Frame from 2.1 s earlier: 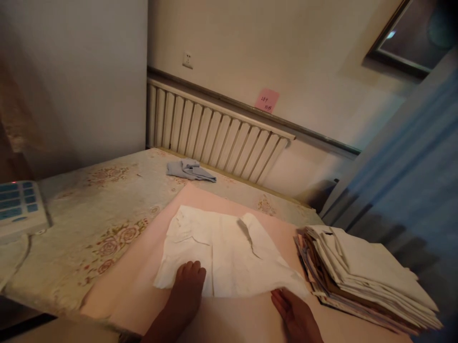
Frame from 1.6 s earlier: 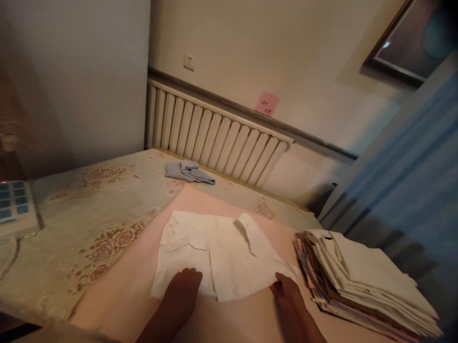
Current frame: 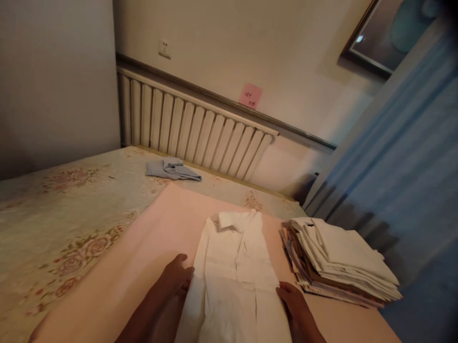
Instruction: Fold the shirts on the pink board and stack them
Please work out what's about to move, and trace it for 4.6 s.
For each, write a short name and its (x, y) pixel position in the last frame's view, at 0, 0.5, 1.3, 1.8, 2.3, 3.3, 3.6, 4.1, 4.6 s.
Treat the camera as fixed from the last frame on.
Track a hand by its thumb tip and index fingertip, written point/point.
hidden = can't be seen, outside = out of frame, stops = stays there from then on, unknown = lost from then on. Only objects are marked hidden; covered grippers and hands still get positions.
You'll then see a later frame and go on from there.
white collared shirt: (235, 280) (234, 276) (229, 270) (227, 257) (232, 257) (231, 261) (231, 264) (235, 274) (236, 278)
left hand: (189, 268)/(186, 257) (198, 260)/(201, 256) (197, 262)/(202, 257) (197, 263)/(202, 257) (198, 260)/(202, 256) (198, 260)/(202, 254) (199, 259)/(203, 254) (201, 260)/(203, 253) (200, 271)/(205, 254)

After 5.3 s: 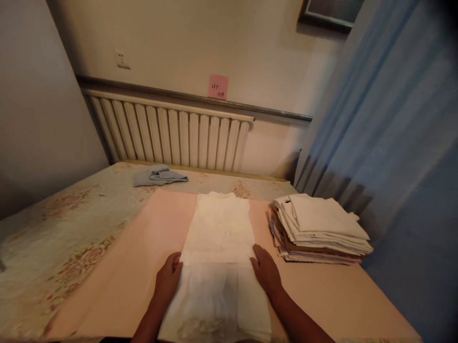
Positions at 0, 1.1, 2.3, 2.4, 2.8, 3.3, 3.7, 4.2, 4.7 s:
white collared shirt: (220, 261) (222, 267) (223, 268) (224, 268) (222, 267) (227, 285) (236, 286) (229, 251) (228, 253)
left hand: (180, 261)/(181, 255) (172, 297)/(175, 284) (178, 309)/(178, 296) stops
right hand: (254, 258)/(253, 246) (269, 308)/(259, 287) (277, 322)/(265, 303) (277, 323)/(265, 303) (272, 310)/(257, 297) (287, 328)/(275, 320) (293, 318)/(284, 309) (265, 257)/(266, 264) (272, 274)/(270, 264)

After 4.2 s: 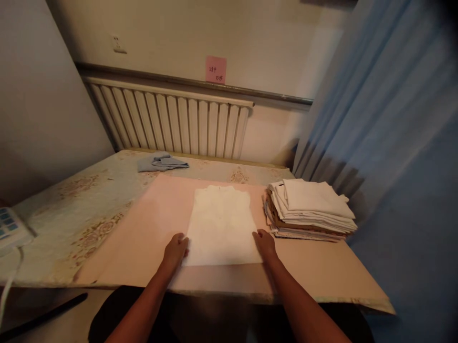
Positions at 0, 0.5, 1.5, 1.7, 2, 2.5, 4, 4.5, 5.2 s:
white collared shirt: (223, 227) (222, 228) (222, 223) (222, 222) (223, 227) (223, 227) (227, 252) stops
left hand: (187, 235)/(186, 236) (183, 255)/(185, 251) (221, 247)/(224, 234) (220, 247)/(224, 233) (217, 244)/(218, 230) (205, 258)/(208, 240) (190, 265)/(194, 255) (203, 223)/(201, 224) (200, 225)/(197, 228)
right hand: (255, 232)/(256, 238) (260, 246)/(259, 238) (228, 247)/(226, 235) (228, 247)/(226, 235) (231, 250)/(229, 236) (243, 265)/(237, 248) (254, 272)/(247, 258) (239, 257)/(232, 249) (239, 256)/(232, 248)

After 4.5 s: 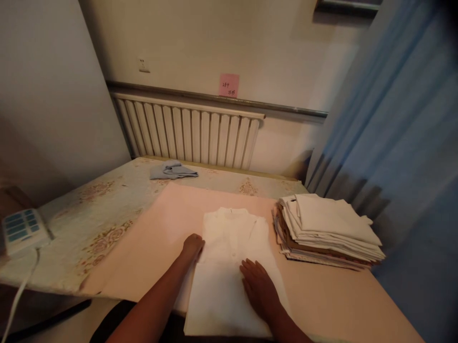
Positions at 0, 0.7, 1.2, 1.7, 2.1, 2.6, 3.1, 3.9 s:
left hand: (210, 237)/(208, 238) (207, 238)/(203, 242) (201, 234)/(201, 236) (218, 245)/(222, 243) (220, 236)/(218, 224) (222, 236)/(222, 224) (233, 241)/(236, 231) (224, 258)/(227, 252)

